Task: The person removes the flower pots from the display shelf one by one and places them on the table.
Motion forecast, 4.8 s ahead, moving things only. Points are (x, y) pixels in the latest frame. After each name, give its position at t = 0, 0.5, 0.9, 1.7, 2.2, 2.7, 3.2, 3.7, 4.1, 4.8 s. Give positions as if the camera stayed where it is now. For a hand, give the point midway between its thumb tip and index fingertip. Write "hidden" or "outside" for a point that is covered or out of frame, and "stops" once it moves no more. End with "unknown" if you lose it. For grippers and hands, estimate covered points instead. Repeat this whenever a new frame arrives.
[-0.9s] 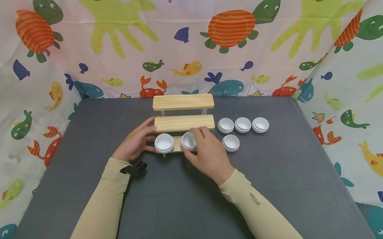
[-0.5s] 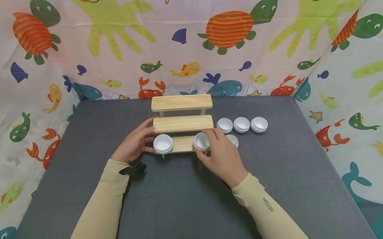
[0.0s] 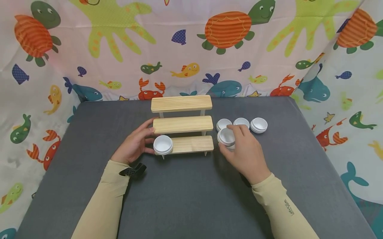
small white flower pot: (227, 137) (245, 139) (248, 140) stops
right hand: (226, 136) (243, 136) (247, 137) (246, 139) (246, 139) (246, 139) (245, 137) (217, 135) (181, 143) (162, 146)

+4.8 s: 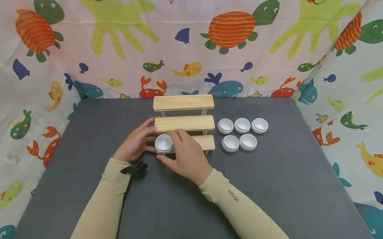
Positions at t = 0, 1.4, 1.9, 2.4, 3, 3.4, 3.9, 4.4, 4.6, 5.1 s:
small white flower pot: (164, 143) (164, 144) (166, 143) (181, 145) (221, 138) (238, 136) (258, 134) (269, 137) (268, 138) (268, 140)
right hand: (163, 144) (164, 143) (165, 143) (183, 144) (221, 138) (238, 136) (258, 133) (268, 136) stops

